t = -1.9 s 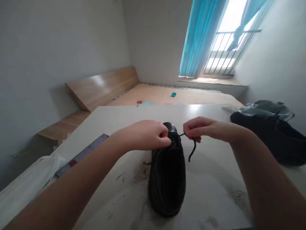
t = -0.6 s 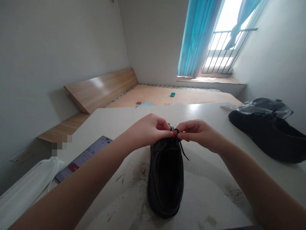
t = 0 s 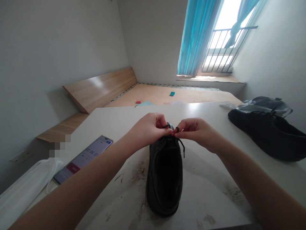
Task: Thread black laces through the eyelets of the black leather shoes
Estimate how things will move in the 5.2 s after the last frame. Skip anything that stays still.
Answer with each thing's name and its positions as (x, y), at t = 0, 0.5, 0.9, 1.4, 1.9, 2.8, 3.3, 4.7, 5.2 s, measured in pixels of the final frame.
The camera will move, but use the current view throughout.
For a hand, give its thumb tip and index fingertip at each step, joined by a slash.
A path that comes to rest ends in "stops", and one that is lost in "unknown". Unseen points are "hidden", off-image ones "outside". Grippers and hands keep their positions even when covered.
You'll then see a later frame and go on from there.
black shoelace: (175, 132) (176, 132) (175, 131) (175, 132) (178, 137) (177, 138) (170, 134) (175, 135) (171, 131)
left hand: (174, 133)/(165, 133) (170, 135)/(167, 144) (173, 132)/(169, 137) (170, 130)/(169, 139) (176, 127)/(170, 139) (174, 127)/(168, 140) (174, 127)/(170, 139) (169, 132)/(165, 133) (170, 131)/(166, 125)
right hand: (174, 136)/(178, 135) (173, 136)/(176, 134) (174, 134)/(175, 131) (173, 136)/(174, 133) (170, 133)/(175, 131) (171, 130)/(174, 133) (174, 132)/(172, 135) (170, 130)/(174, 139) (171, 131)/(171, 135)

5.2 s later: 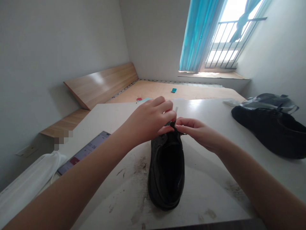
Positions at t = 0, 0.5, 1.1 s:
left hand: (173, 127)/(169, 120) (169, 134)/(158, 134) (166, 133)/(155, 137)
right hand: (174, 126)/(173, 131) (179, 124)/(183, 129) (177, 122)/(172, 125)

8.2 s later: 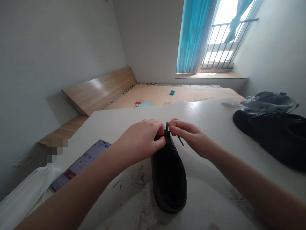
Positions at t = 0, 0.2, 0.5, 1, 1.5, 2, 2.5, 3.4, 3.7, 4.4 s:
black leather shoe: (169, 169) (168, 169) (168, 170) (165, 175) (168, 170) (168, 170) (172, 170) stops
black shoelace: (168, 131) (171, 129) (177, 126) (173, 133) (168, 138) (166, 138) (164, 137) (176, 140) (177, 152) (164, 138)
left hand: (163, 139)/(160, 140) (162, 140)/(160, 140) (162, 140)/(162, 140) (171, 108)/(174, 125) (161, 137)/(161, 141) (164, 146)/(161, 148) (158, 145)/(158, 144) (164, 139)/(160, 143) (166, 139)/(158, 146) (166, 135)/(160, 141)
right hand: (170, 126)/(173, 134) (185, 110)/(187, 119) (200, 100)/(202, 111) (188, 112)/(190, 120) (181, 118)/(180, 132) (166, 147)/(164, 139) (171, 144)/(166, 141) (192, 109)/(191, 135) (253, 133)/(224, 162) (167, 134)/(168, 138)

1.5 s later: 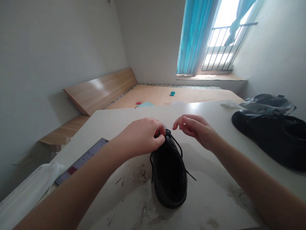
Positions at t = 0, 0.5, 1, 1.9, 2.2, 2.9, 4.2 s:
black shoelace: (170, 137) (167, 136) (165, 135) (177, 138) (179, 149) (166, 137) (146, 123)
left hand: (163, 135)/(162, 139) (165, 144)/(162, 146) (160, 143)/(161, 142) (165, 138)/(161, 141) (168, 137)/(159, 144) (167, 133)/(162, 140) (126, 63)/(112, 103)
right hand: (182, 117)/(181, 130) (168, 145)/(165, 137) (172, 143)/(167, 139) (193, 109)/(191, 133) (248, 130)/(222, 157) (169, 133)/(170, 137) (168, 139)/(164, 138)

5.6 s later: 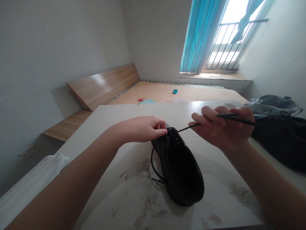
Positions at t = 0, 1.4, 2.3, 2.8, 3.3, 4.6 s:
black leather shoe: (178, 165) (190, 173) (178, 161) (178, 160) (180, 162) (177, 160)
black shoelace: (183, 129) (138, 180) (173, 113) (153, 120) (164, 191) (177, 118)
right hand: (229, 108)/(232, 128) (177, 121)/(180, 133) (189, 113)/(193, 119) (174, 125)/(171, 128) (176, 123)/(176, 129) (184, 120)/(192, 128)

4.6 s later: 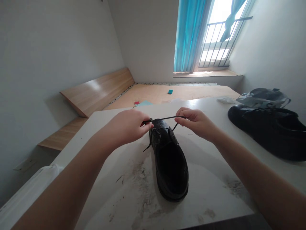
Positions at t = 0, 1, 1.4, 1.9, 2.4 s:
black shoelace: (166, 118) (162, 111) (185, 114) (204, 107) (182, 131)
left hand: (154, 127)/(145, 133) (159, 109)/(149, 117) (180, 121)/(188, 125) (170, 155)/(175, 132) (160, 129)/(167, 126)
right hand: (174, 120)/(183, 127) (166, 131)/(162, 131) (171, 135)/(162, 128) (197, 98)/(202, 107) (176, 126)/(177, 125)

